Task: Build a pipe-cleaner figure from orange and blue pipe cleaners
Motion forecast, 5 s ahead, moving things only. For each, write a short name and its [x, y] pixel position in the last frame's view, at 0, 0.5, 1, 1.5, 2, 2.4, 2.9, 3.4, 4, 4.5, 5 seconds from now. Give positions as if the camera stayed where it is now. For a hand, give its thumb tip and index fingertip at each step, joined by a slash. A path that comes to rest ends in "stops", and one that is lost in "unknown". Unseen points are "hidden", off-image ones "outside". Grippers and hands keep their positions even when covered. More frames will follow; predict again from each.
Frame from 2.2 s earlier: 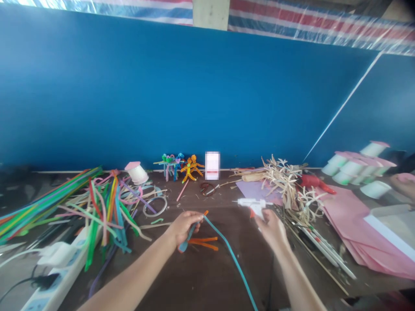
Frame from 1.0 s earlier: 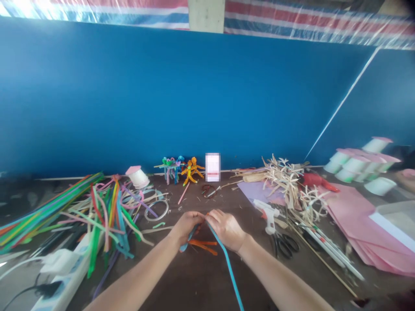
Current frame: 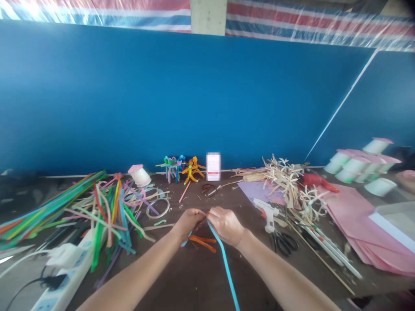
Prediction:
orange pipe-cleaner figure: [195, 234] [196, 232] [191, 224] [193, 221] [194, 222] [195, 222] [198, 226] [190, 221] [200, 236] [200, 255] [203, 260]
long blue pipe cleaner: [225, 257] [203, 183] [213, 187] [222, 195] [229, 188] [220, 198] [221, 211] [219, 224] [217, 226] [219, 195] [229, 204]
left hand: [205, 217]/[205, 220] [202, 218]/[204, 220] [203, 222]/[205, 225] [202, 234]/[208, 233] [209, 227]/[211, 228] [208, 229]/[211, 231] [212, 225]/[212, 230] [206, 220]/[207, 222] [211, 236]/[211, 240] [214, 230]/[211, 234] [215, 235]/[215, 236]
right hand: [209, 220]/[211, 224] [211, 216]/[209, 217] [209, 220]/[210, 219] [211, 228]/[212, 227] [215, 225]/[217, 226] [219, 218]/[220, 227] [221, 228]/[215, 227] [214, 235]/[207, 230] [223, 220]/[219, 223] [224, 229]/[212, 226] [225, 228]/[214, 228]

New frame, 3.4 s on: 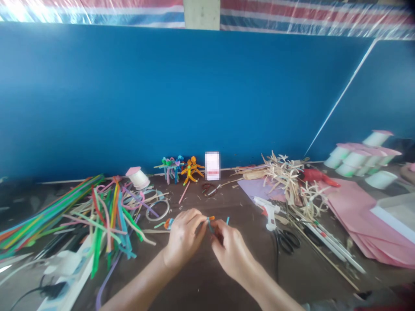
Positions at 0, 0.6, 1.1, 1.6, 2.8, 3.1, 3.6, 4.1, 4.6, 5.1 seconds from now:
orange pipe-cleaner figure: [189, 223] [200, 238] [200, 258] [204, 263] [199, 233] [208, 243] [196, 234] [204, 245] [204, 248] [198, 235]
long blue pipe cleaner: [219, 225] [217, 226] [219, 195] [229, 204] [227, 226] [251, 262] [246, 270] [246, 260] [252, 261] [237, 193]
left hand: [205, 221]/[207, 223] [211, 237]/[212, 242] [214, 232]/[211, 236] [215, 236]/[215, 238] [209, 234]/[216, 234] [213, 233]/[216, 236] [208, 229]/[212, 230] [213, 227]/[214, 231] [214, 230]/[217, 233] [211, 234]/[215, 235]
right hand: [214, 237]/[207, 231] [223, 221]/[219, 223] [224, 229]/[212, 227] [225, 229]/[214, 230] [227, 228]/[222, 229] [223, 228]/[221, 234] [216, 234]/[219, 248] [224, 228]/[219, 222] [223, 235]/[217, 232] [221, 231]/[221, 235]

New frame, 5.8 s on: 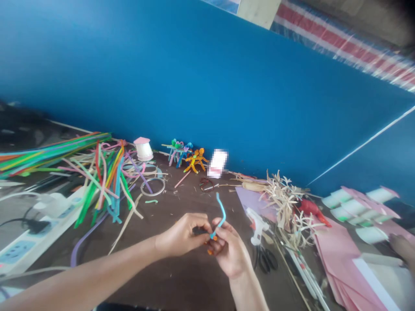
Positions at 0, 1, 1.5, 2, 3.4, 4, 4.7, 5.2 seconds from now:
orange pipe-cleaner figure: [198, 234] [188, 225] [188, 223] [197, 245] [190, 225] [197, 241] [194, 245] [188, 235]
long blue pipe cleaner: [223, 216] [224, 262] [222, 199] [243, 225] [225, 212] [223, 209] [236, 207] [225, 204]
left hand: [211, 236]/[212, 239] [202, 223]/[205, 226] [206, 232]/[205, 236] [213, 226]/[210, 231] [208, 234]/[209, 238] [208, 232]/[210, 234] [208, 235]/[208, 241] [203, 236]/[204, 240]
right hand: [217, 229]/[215, 226] [213, 229]/[209, 233] [214, 227]/[215, 236] [218, 226]/[218, 230] [214, 227]/[215, 231] [216, 224]/[217, 230] [213, 230]/[217, 232] [208, 228]/[214, 233]

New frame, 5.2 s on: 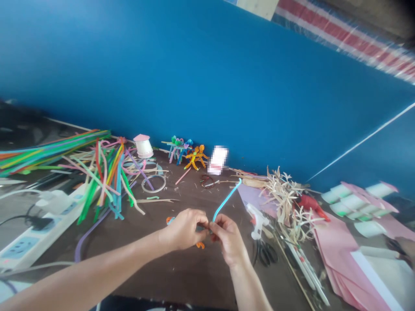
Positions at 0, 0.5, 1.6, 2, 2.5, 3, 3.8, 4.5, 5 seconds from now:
orange pipe-cleaner figure: [189, 231] [192, 227] [197, 234] [186, 223] [188, 230] [195, 233] [188, 240] [186, 224] [190, 224]
long blue pipe cleaner: [226, 200] [217, 211] [249, 262] [246, 257] [212, 228] [210, 219] [235, 247] [217, 223] [212, 221]
left hand: [205, 231]/[206, 235] [208, 231]/[210, 237] [211, 217]/[207, 225] [203, 218]/[205, 223] [205, 230]/[207, 235] [208, 217]/[205, 223] [208, 222]/[206, 228] [201, 227]/[205, 230] [204, 217]/[205, 222]
right hand: [210, 224]/[215, 228] [211, 221]/[214, 228] [215, 225]/[210, 223] [216, 231]/[211, 231] [216, 225]/[211, 226] [212, 225]/[208, 230] [214, 229]/[211, 233] [218, 223]/[214, 226] [212, 225]/[207, 232]

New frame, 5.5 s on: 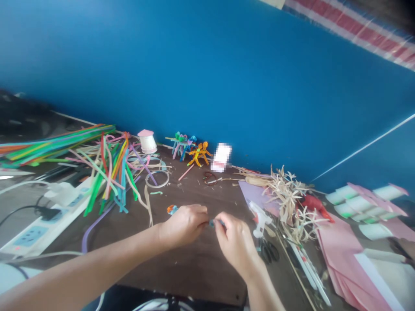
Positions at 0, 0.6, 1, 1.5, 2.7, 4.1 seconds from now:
orange pipe-cleaner figure: [188, 218] [191, 237] [191, 238] [190, 226] [194, 233] [193, 229]
long blue pipe cleaner: [217, 224] [214, 215] [213, 216] [216, 224] [211, 217] [212, 230]
left hand: [206, 221]/[206, 228] [210, 215]/[209, 223] [210, 218]/[208, 222] [203, 220]/[206, 224] [206, 216]/[209, 218] [205, 227]/[207, 232]
right hand: [218, 221]/[215, 227] [222, 218]/[217, 223] [219, 221]/[213, 221] [215, 230]/[210, 232] [212, 225]/[209, 232] [213, 221]/[213, 227]

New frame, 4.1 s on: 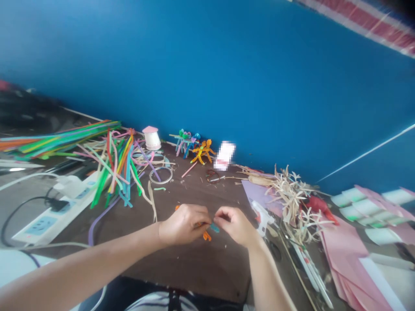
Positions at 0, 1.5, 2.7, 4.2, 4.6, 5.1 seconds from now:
orange pipe-cleaner figure: [196, 225] [198, 224] [193, 221] [193, 224] [190, 228] [195, 211]
long blue pipe cleaner: [215, 227] [214, 214] [215, 222] [214, 220] [215, 221] [214, 207]
left hand: [207, 224]/[210, 229] [209, 213]/[209, 216] [205, 221]/[204, 226] [206, 215]/[205, 221] [208, 218]/[209, 221] [207, 212]/[210, 201]
right hand: [216, 218]/[215, 224] [213, 215]/[210, 223] [217, 223]/[215, 224] [216, 222]/[213, 223] [213, 213]/[214, 219] [217, 208]/[217, 212]

